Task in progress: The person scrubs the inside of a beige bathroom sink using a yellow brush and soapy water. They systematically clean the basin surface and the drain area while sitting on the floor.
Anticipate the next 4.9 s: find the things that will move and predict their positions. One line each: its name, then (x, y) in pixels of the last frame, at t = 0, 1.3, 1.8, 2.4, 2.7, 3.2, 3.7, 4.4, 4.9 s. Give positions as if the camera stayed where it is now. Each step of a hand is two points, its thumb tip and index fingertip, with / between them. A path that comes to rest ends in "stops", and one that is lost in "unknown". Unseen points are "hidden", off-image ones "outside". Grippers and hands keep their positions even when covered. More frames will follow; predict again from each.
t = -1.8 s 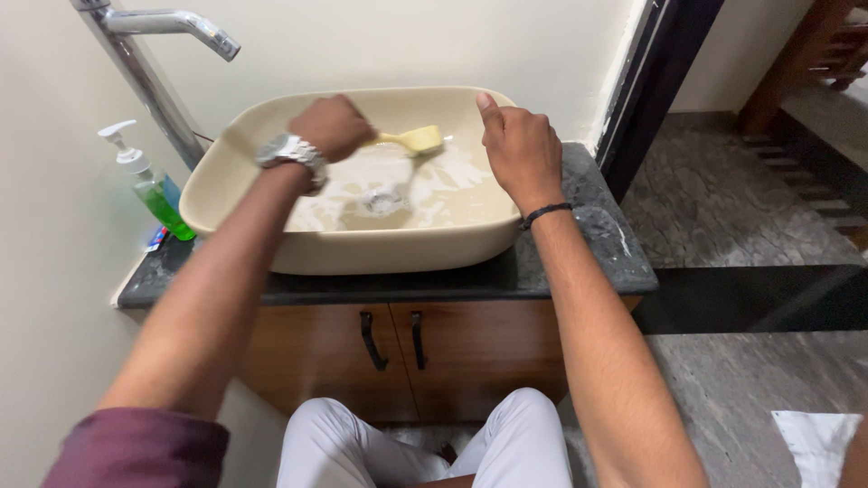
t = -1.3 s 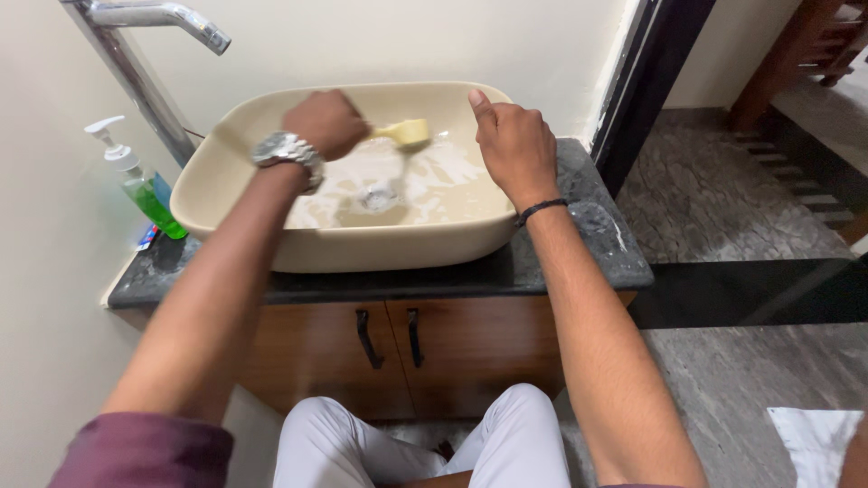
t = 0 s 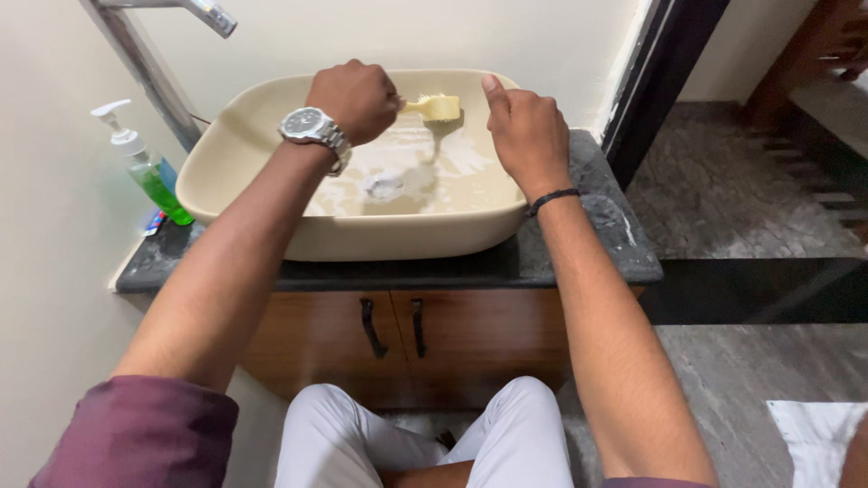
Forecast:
yellow scrub brush: (418, 107) (295, 111) (419, 97) (336, 103) (377, 93) (416, 89) (381, 97) (396, 99) (345, 82)
left hand: (391, 100)/(385, 106) (264, 111)/(258, 114) (391, 96)/(389, 98) (309, 105)/(303, 111) (355, 84)/(345, 91) (387, 93)/(387, 102) (358, 98)/(348, 110) (377, 105)/(363, 114) (363, 108)/(365, 117)

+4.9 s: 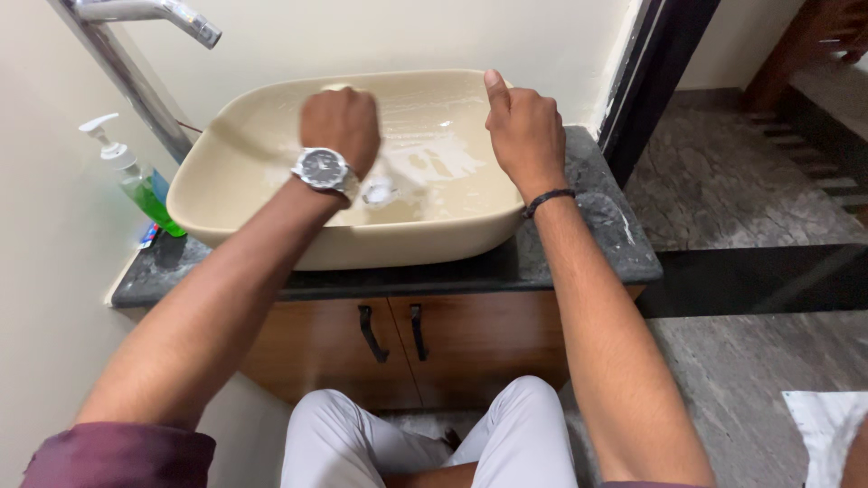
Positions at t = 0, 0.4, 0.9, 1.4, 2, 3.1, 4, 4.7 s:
yellow scrub brush: (339, 88) (407, 96) (286, 102) (345, 106) (250, 128) (254, 119) (257, 137) (272, 126)
left hand: (358, 113)/(360, 122) (384, 102)/(382, 111) (265, 107)/(255, 113) (320, 112)/(316, 122) (221, 106)/(208, 107) (240, 119)/(224, 130) (231, 116)/(217, 125) (240, 118)/(211, 112)

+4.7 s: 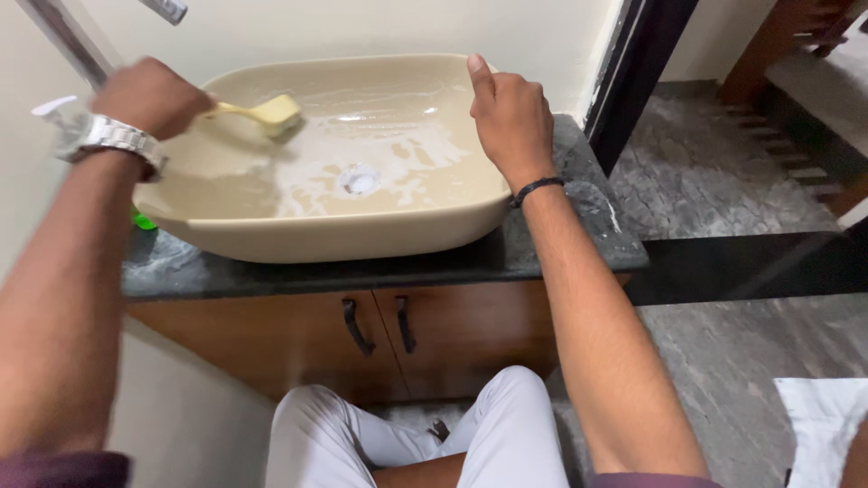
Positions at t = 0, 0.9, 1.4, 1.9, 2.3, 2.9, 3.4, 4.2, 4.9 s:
yellow scrub brush: (251, 113) (269, 120) (243, 131) (227, 146) (266, 125) (295, 155) (265, 127) (289, 135) (241, 123)
left hand: (216, 104)/(185, 98) (245, 112)/(228, 125) (199, 140)/(192, 114) (172, 139)/(167, 125) (243, 133)/(240, 118) (243, 153)/(237, 136) (245, 138)/(237, 121) (257, 151)/(251, 133) (250, 129)/(231, 100)
right hand: (474, 56)/(481, 117) (471, 59)/(481, 120) (466, 62)/(479, 123) (468, 62)/(478, 120) (467, 66)/(479, 125) (463, 70)/(485, 128) (463, 72)/(485, 128) (438, 90)/(471, 142) (264, 144)/(249, 95)

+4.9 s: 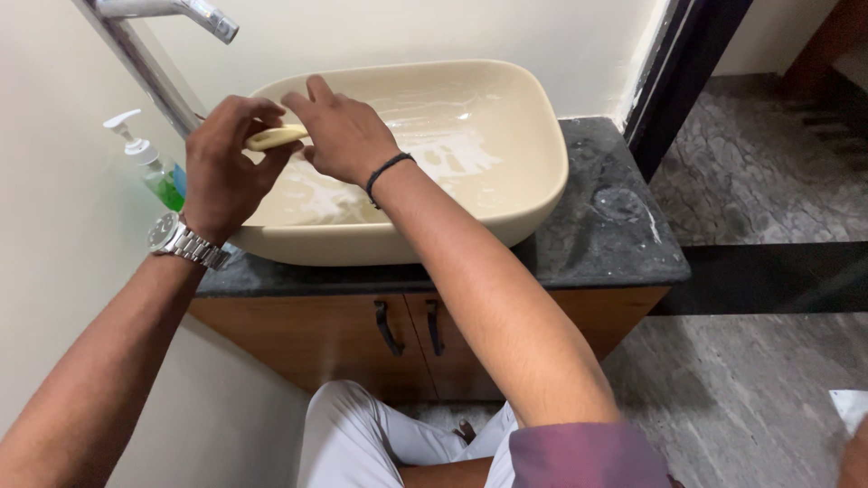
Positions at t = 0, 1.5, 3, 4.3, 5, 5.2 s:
yellow scrub brush: (287, 134) (396, 133) (402, 140) (335, 141) (370, 133) (336, 153)
left hand: (295, 140)/(278, 115) (254, 136)/(264, 113) (258, 134)/(269, 116) (259, 137)/(271, 117) (276, 106)/(267, 75) (277, 101)/(275, 81)
right hand: (308, 153)/(294, 106) (439, 49)/(403, 99) (431, 131)/(427, 130) (369, 146)/(364, 143) (399, 135)/(381, 129) (379, 147)/(361, 141)

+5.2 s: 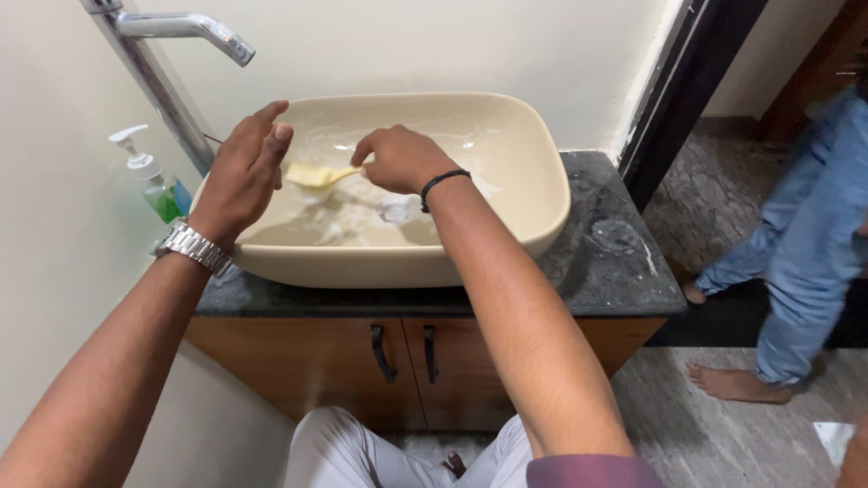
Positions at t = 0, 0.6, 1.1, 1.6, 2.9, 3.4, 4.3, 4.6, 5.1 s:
yellow scrub brush: (338, 174) (392, 158) (407, 167) (399, 181) (426, 171) (424, 171) (406, 191) (421, 191) (442, 194)
left hand: (287, 124)/(284, 104) (288, 132)/(284, 111) (294, 139)/(293, 126) stops
right hand: (380, 169)/(362, 162) (417, 152)/(414, 155) (440, 167)/(424, 162) (445, 177)/(421, 173) (466, 172)/(449, 168) (462, 172)/(447, 168) (444, 180)/(436, 177) (460, 172)/(454, 172) (485, 170)/(480, 170)

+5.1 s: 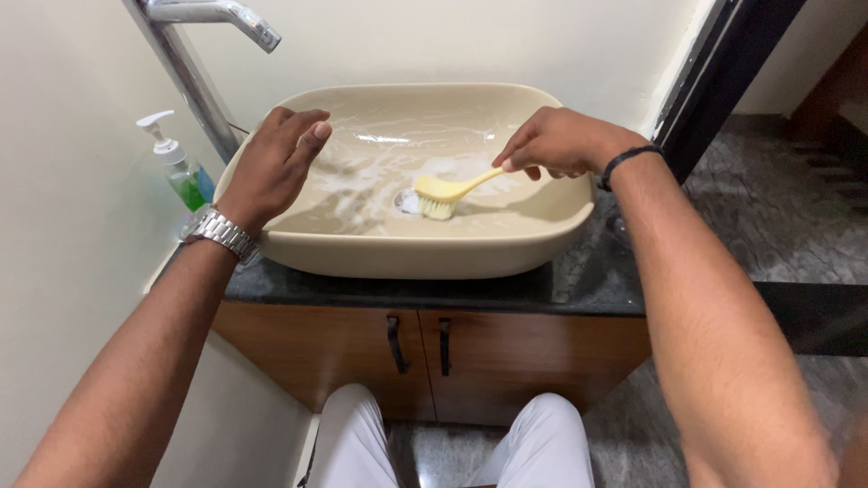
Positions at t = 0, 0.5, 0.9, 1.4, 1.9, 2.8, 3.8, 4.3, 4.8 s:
yellow scrub brush: (468, 186) (499, 143) (523, 140) (535, 160) (540, 167) (541, 163) (526, 134) (488, 158) (498, 140)
right hand: (514, 163)/(508, 162) (526, 125)/(521, 126) (542, 130)/(543, 125) (561, 135)/(570, 150) (570, 138)/(580, 148) (561, 119)/(571, 130) (547, 115)/(557, 117) (524, 130)/(541, 135) (524, 127)/(520, 131)

